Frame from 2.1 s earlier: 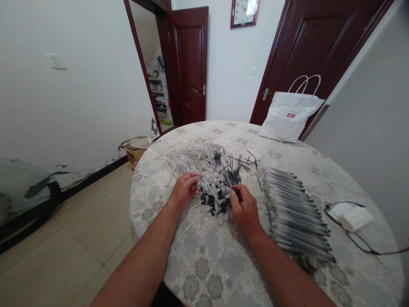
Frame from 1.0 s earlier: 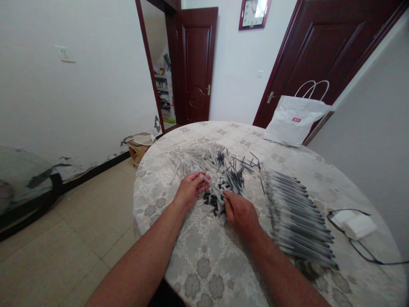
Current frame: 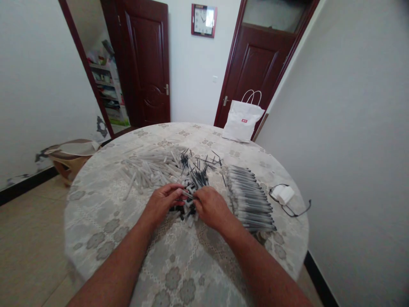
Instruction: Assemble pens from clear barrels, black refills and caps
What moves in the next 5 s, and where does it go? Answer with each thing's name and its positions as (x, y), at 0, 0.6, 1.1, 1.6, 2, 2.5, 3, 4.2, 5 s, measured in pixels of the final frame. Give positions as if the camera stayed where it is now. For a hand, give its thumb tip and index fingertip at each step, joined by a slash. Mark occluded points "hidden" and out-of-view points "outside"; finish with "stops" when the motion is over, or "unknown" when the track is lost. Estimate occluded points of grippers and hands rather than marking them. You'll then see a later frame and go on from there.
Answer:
clear pen with black refill: (188, 194) (239, 170) hidden hidden hidden hidden hidden hidden hidden
left hand: (183, 190)/(183, 188) (170, 183)/(171, 188) (147, 184)/(143, 174) (157, 179)/(147, 172) (167, 185)/(159, 177) (177, 195)/(172, 185) (157, 196)/(165, 186) (140, 190)/(140, 182) (147, 195)/(154, 190)
right hand: (196, 201)/(196, 203) (247, 171)/(245, 171) (221, 189)/(221, 189) (195, 217)/(192, 215) (194, 213)/(185, 206) (193, 216)/(184, 206) (194, 215)/(186, 205) (196, 216)/(188, 207) (198, 217)/(189, 209)

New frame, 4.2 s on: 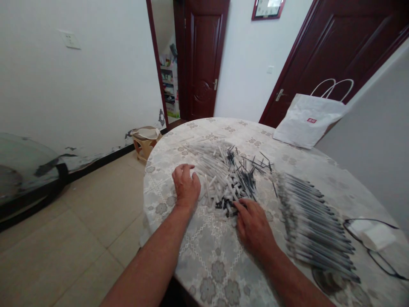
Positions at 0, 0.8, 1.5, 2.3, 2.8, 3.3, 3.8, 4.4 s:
clear pen barrel: hidden hidden (197, 179) (222, 192) (211, 179) stops
black pen refill: hidden hidden hidden hidden (251, 192) (249, 189) (239, 191) (238, 190)
left hand: (193, 175)/(193, 167) (198, 181)/(202, 177) (198, 182)/(202, 183) (227, 195)/(227, 196) (216, 176)/(215, 179) (217, 178)/(214, 177) (211, 172)/(209, 174) (214, 174)/(211, 175)
right hand: (241, 215)/(233, 203) (245, 217)/(236, 206) (247, 214)/(238, 204) (240, 215)/(230, 204) (255, 203)/(256, 203) (257, 202)/(258, 203) (255, 204)/(253, 204) (254, 204)/(252, 204)

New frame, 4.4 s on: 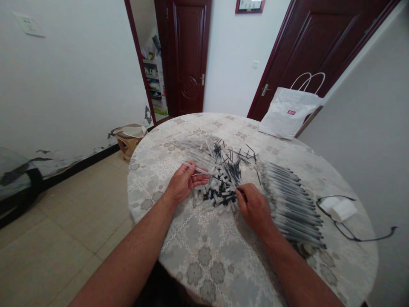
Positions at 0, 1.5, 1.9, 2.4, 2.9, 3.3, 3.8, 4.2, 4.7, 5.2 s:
clear pen barrel: (197, 169) (202, 177) (202, 178) (202, 177) (202, 177) (203, 177) (203, 179) (204, 179) (209, 182) (210, 183)
small black pen tip: hidden hidden hidden hidden hidden (225, 203) (229, 195) (227, 182) (224, 189) (224, 189)
left hand: (197, 166)/(195, 168) (201, 175)/(202, 177) (201, 175)/(203, 177) (202, 176)/(203, 177) (202, 175)/(204, 178) (203, 176)/(204, 178) (207, 178)/(204, 178) (208, 179)/(203, 178) (212, 183)/(208, 180) (214, 184)/(211, 182)
right hand: (238, 192)/(236, 192) (230, 207)/(225, 205) (231, 213)/(228, 210) (231, 205)/(231, 206) (227, 207)/(227, 207) (226, 206)/(227, 207) (231, 199)/(229, 196) (228, 186)/(227, 184) (225, 192)/(225, 189) (226, 193)/(225, 190)

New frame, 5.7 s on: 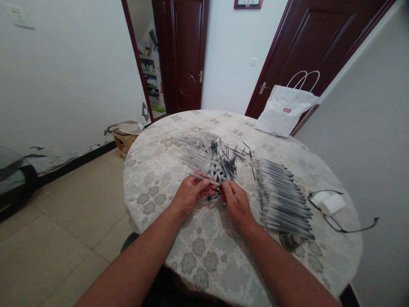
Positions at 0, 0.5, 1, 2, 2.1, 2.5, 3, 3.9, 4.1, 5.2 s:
clear pen barrel: (206, 179) (207, 181) (206, 181) (206, 181) (206, 180) (207, 182) (208, 182) (208, 182) (208, 183) (218, 175)
left hand: (211, 181)/(208, 178) (211, 182)/(210, 181) (211, 182)/(209, 181) (210, 182)/(208, 181) (210, 182)/(208, 180) (211, 183)/(209, 182) (212, 183)/(210, 182) (213, 184)/(212, 184) (213, 184)/(211, 184) (183, 191)/(184, 188)
right hand: (225, 184)/(221, 192) (223, 188)/(220, 192) (222, 189)/(221, 188) (223, 189)/(220, 190) (221, 190)/(221, 187) (224, 188)/(222, 198) (224, 189)/(221, 196) (225, 188)/(224, 202) (221, 191)/(219, 189) (231, 184)/(230, 181)

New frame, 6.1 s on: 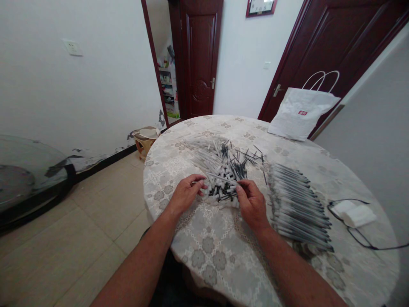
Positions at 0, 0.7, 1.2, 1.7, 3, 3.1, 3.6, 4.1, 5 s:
clear pen barrel: (224, 178) (223, 183) (213, 186) (213, 187) (232, 190) (257, 179) (290, 170) hidden hidden
clear pen cap: (202, 182) (203, 180) (201, 178) (202, 179) (220, 187) (246, 175) hidden hidden hidden
left hand: (205, 182)/(207, 180) (202, 181)/(206, 179) (199, 177)/(202, 173) (199, 176)/(202, 174) (207, 182)/(206, 181) (205, 181)/(204, 182) (204, 184)/(204, 183) (205, 186)/(207, 184) (193, 186)/(192, 180)
right hand: (239, 187)/(238, 185) (238, 189)/(236, 186) (226, 197)/(223, 193) (225, 197)/(221, 192) (245, 196)/(244, 197) (270, 186)/(267, 185) (303, 177)/(299, 177) (257, 184)/(255, 182) (247, 183)/(249, 186)

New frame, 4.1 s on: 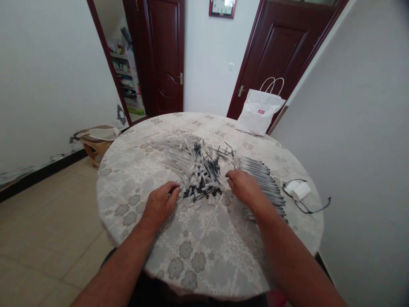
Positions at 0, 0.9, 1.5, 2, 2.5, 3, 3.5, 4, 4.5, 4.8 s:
clear pen barrel: hidden (163, 189) (154, 182) (164, 169) (155, 181) (162, 184) (162, 186) (178, 196) (161, 185) (162, 185)
black pen refill: hidden (214, 179) (205, 183) (191, 185) (188, 192) (189, 191) (188, 190) hidden hidden hidden
left hand: (179, 190)/(180, 188) (164, 192)/(164, 186) (156, 189)/(154, 179) (159, 182)/(159, 174) (157, 183)/(154, 181) (166, 186)/(162, 182) (172, 190)/(168, 185) (180, 198)/(184, 196) (165, 183)/(168, 184) (167, 184)/(169, 184)
right hand: (229, 179)/(227, 178) (220, 180)/(222, 183) (212, 185)/(212, 187) (205, 194)/(207, 196) (203, 199)/(204, 201) (203, 199)/(204, 201) (203, 193)/(206, 201) (196, 199)/(200, 209) (206, 199)/(202, 197) (211, 198)/(207, 200)

